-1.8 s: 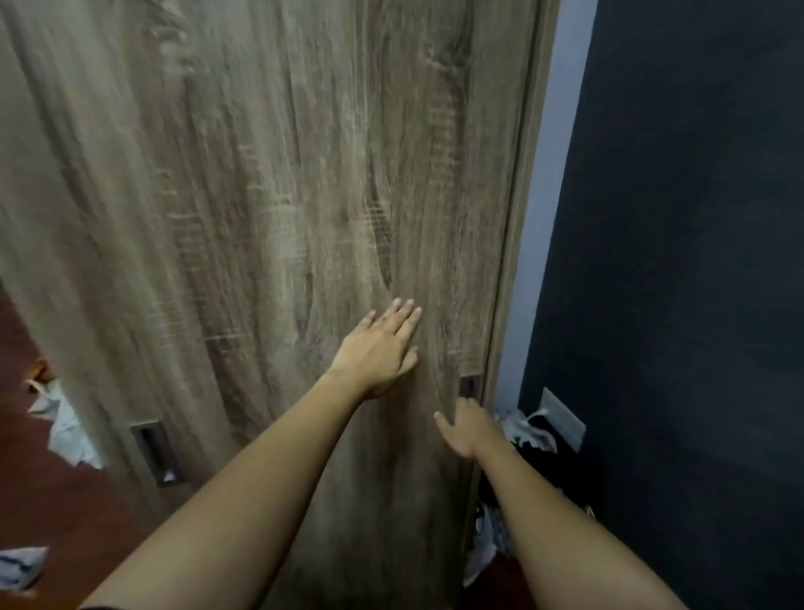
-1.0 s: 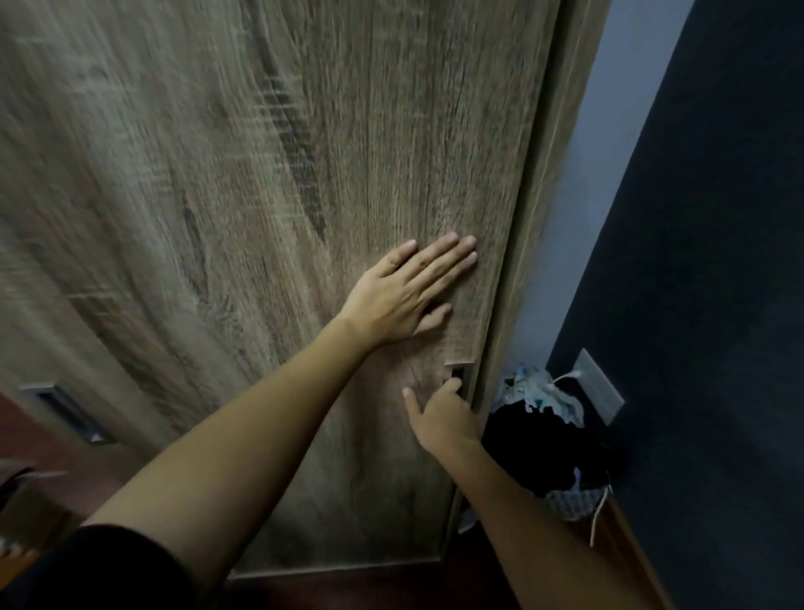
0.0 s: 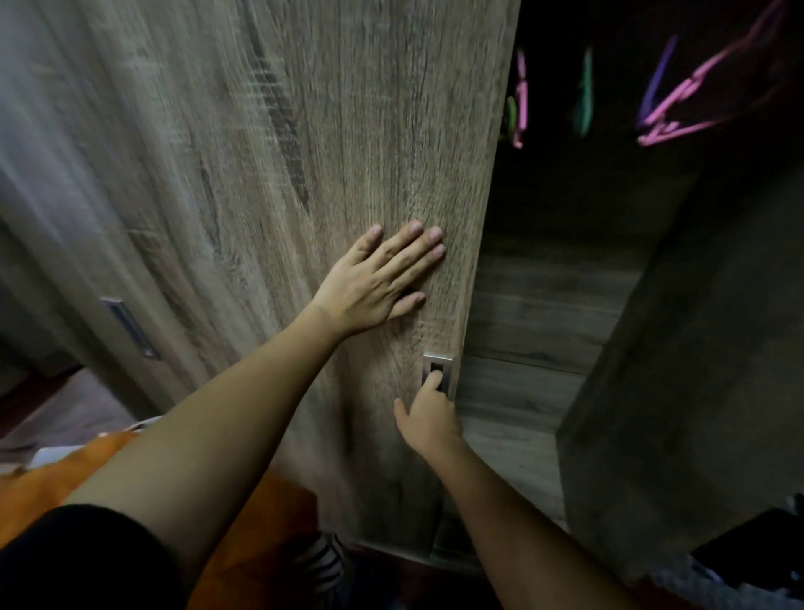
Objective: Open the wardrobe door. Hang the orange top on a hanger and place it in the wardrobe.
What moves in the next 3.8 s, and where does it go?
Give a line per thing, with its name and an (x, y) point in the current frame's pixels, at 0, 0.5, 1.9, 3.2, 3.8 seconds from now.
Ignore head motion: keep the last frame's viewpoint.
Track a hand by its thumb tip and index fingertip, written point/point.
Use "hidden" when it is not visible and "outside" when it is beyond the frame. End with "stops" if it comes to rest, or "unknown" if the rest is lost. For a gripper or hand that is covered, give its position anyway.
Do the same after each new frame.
wooden sliding wardrobe door: (245, 195) (135, 189) (110, 158) stops
orange T-shirt: (239, 535) (239, 535) outside (776, 569) (778, 474)
left hand: (423, 289)/(441, 241) (309, 273)/(313, 228) outside (503, 209)/(502, 189) (563, 126)/(542, 54)
right hand: (401, 394)/(433, 371) (311, 385)/(343, 355) (42, 391)/(29, 386) outside outside

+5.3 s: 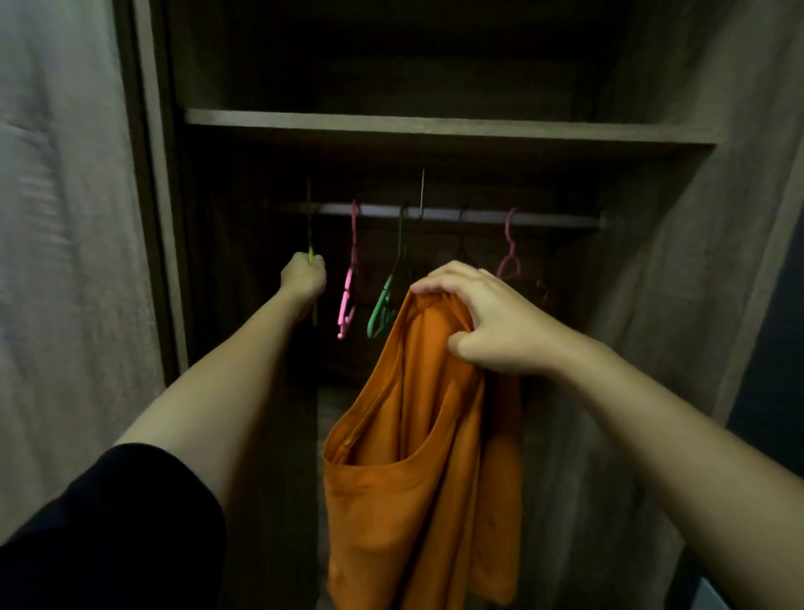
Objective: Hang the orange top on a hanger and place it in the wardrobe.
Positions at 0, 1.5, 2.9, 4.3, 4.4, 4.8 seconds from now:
orange T-shirt: (421, 491) outside (448, 609) outside outside outside
lime green plastic hanger: (312, 262) (290, 451) (406, 410) (330, 426) (336, 429) (298, 393)
left hand: (313, 260)/(321, 274) (168, 519)/(184, 509) (275, 581)/(285, 559) (249, 464)/(234, 453) (235, 478)/(241, 454) (179, 420)/(191, 411)
right hand: (451, 342)/(405, 285) (298, 451)/(271, 406) (384, 376)/(412, 363) (409, 423)/(417, 446) (414, 424)/(418, 442) (469, 409)/(457, 407)

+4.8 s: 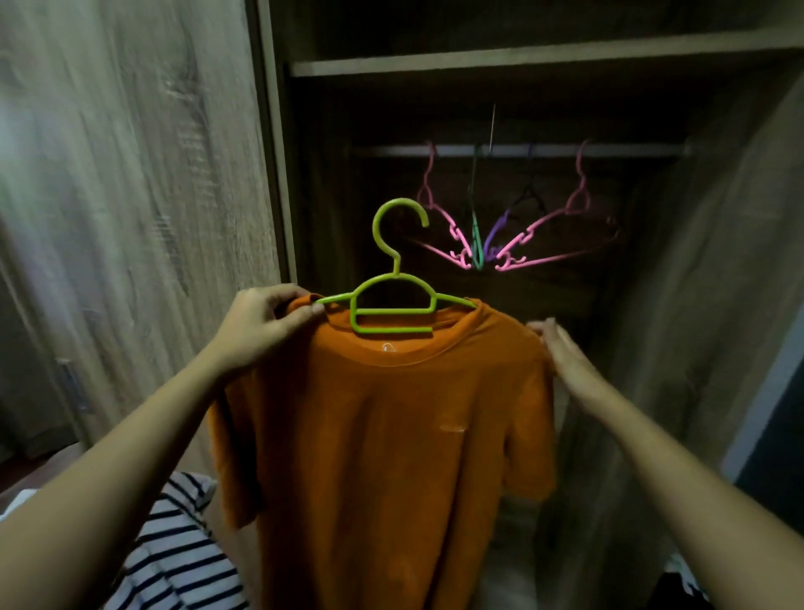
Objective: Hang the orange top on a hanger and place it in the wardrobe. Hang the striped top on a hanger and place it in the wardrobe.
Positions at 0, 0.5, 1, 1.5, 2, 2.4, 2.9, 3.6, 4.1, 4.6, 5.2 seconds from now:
orange T-shirt: (383, 465) (378, 454) (372, 473) (383, 473) (401, 460) (358, 458) (317, 458) (370, 375) (385, 346) (382, 354) (359, 349)
lime green plastic hanger: (393, 296) (350, 285) (378, 299) (383, 295) (398, 282) (339, 280) (331, 278) (355, 195) (381, 178) (379, 184) hidden
left hand: (315, 306)/(318, 305) (281, 303)/(280, 310) (305, 310)/(311, 317) (308, 305)/(312, 315) (277, 314)/(271, 331) (217, 310)/(197, 347) (233, 323)/(217, 360) (356, 262)/(351, 219) (395, 228)/(385, 194) (389, 239)/(363, 208) (113, 445)/(117, 414)
right hand: (532, 321)/(520, 326) (533, 327)/(523, 309) (469, 314)/(459, 315) (456, 300)/(458, 309) (476, 292)/(469, 294) (405, 299)/(405, 277) (290, 277)/(310, 286) (351, 209)/(349, 213) (379, 186)/(369, 198) (374, 179)/(373, 176) (167, 351)/(160, 355)

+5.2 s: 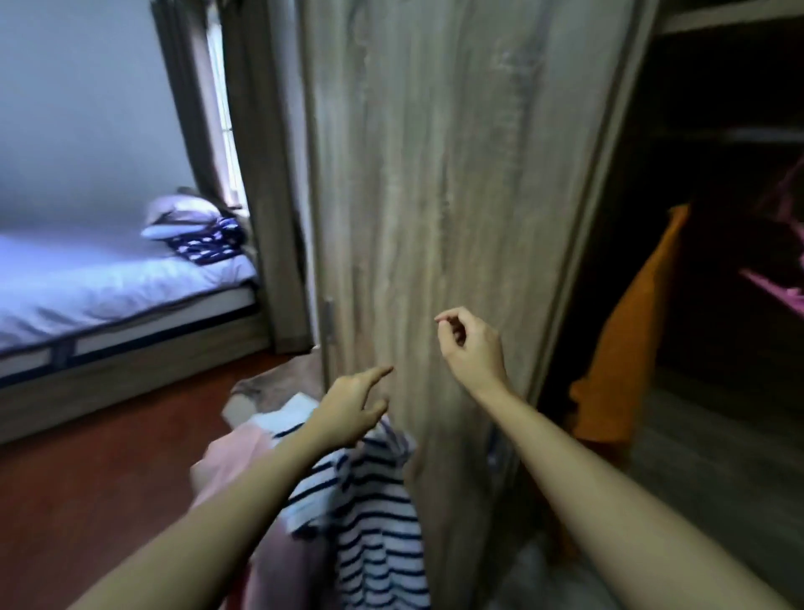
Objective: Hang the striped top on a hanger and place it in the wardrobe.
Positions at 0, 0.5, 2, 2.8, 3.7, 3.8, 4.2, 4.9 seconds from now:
white and navy striped polo top: (364, 491) (285, 486) outside hidden hidden hidden outside outside
left hand: (382, 400)/(381, 369) (260, 476)/(257, 446) (584, 424)/(591, 388) (771, 383)/outside (572, 317)/(550, 315) (568, 314)/(549, 317) (601, 377)/(589, 387) (592, 378)/(587, 392)
right hand: (435, 328)/(428, 329) (327, 396)/(340, 396) (767, 208)/(740, 216) outside (782, 431)/outside (773, 466)/outside outside outside

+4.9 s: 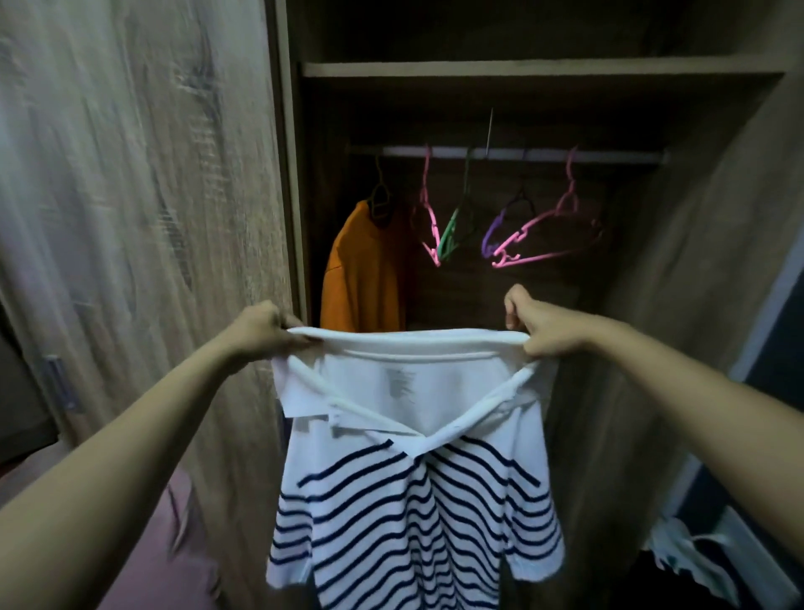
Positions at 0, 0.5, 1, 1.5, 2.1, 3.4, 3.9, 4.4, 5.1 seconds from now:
white and navy striped polo top: (415, 503) (402, 461) (385, 469) (356, 473) (381, 458) (465, 432) (397, 461) (366, 442) (396, 454)
pink plastic hanger: (428, 214) (428, 214) (428, 214) (428, 214) (428, 214) (403, 223) (282, 314) (282, 330) (345, 334)
left hand: (316, 340)/(311, 351) (317, 312)/(323, 291) (290, 316)/(294, 297) (273, 316)/(297, 309) (327, 293)/(330, 294) (393, 262)/(388, 249) (225, 333)/(213, 360) (210, 363)/(214, 370) (277, 369)/(283, 371)
right hand: (525, 351)/(511, 321) (529, 316)/(510, 310) (497, 327)/(466, 314) (510, 348)/(470, 349) (496, 315)/(468, 285) (482, 323)/(455, 308) (423, 345)/(413, 324) (402, 315)/(385, 291) (383, 329)/(360, 301)

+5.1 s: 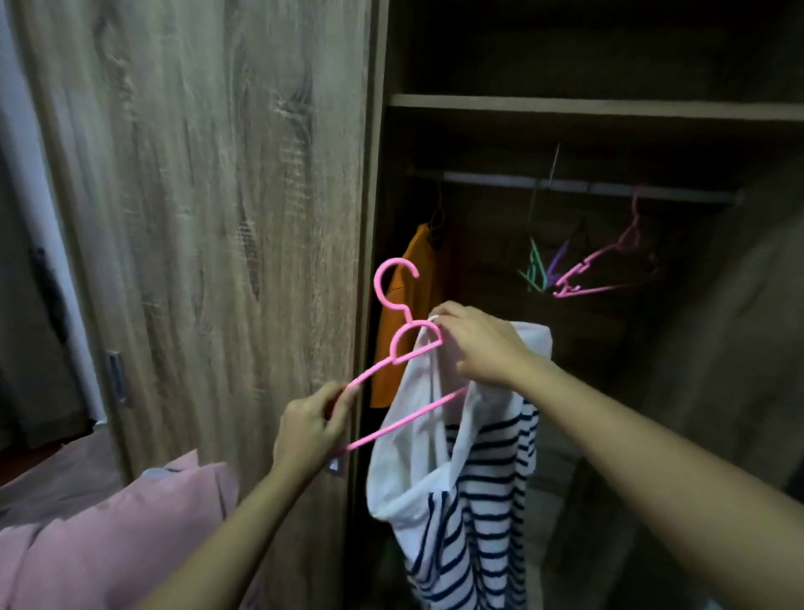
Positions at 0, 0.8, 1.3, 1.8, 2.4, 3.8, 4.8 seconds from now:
white and navy striped polo top: (465, 484) (570, 475) (563, 501) (547, 474) (532, 463) (476, 435) (471, 367)
pink plastic hanger: (417, 356) (537, 316) (555, 345) (589, 326) (551, 305) (493, 296) (494, 247)
left hand: (351, 387)/(353, 388) (463, 457)/(469, 419) (483, 365)/(483, 358) (489, 325)/(475, 322) (464, 306)/(464, 304) (423, 302)/(406, 309) (486, 307)/(483, 262)
right hand: (455, 354)/(431, 324) (544, 286)/(563, 299) (560, 317)/(578, 338) (593, 310)/(604, 323) (629, 301)/(607, 301) (576, 321)/(565, 309) (462, 245)/(471, 242)

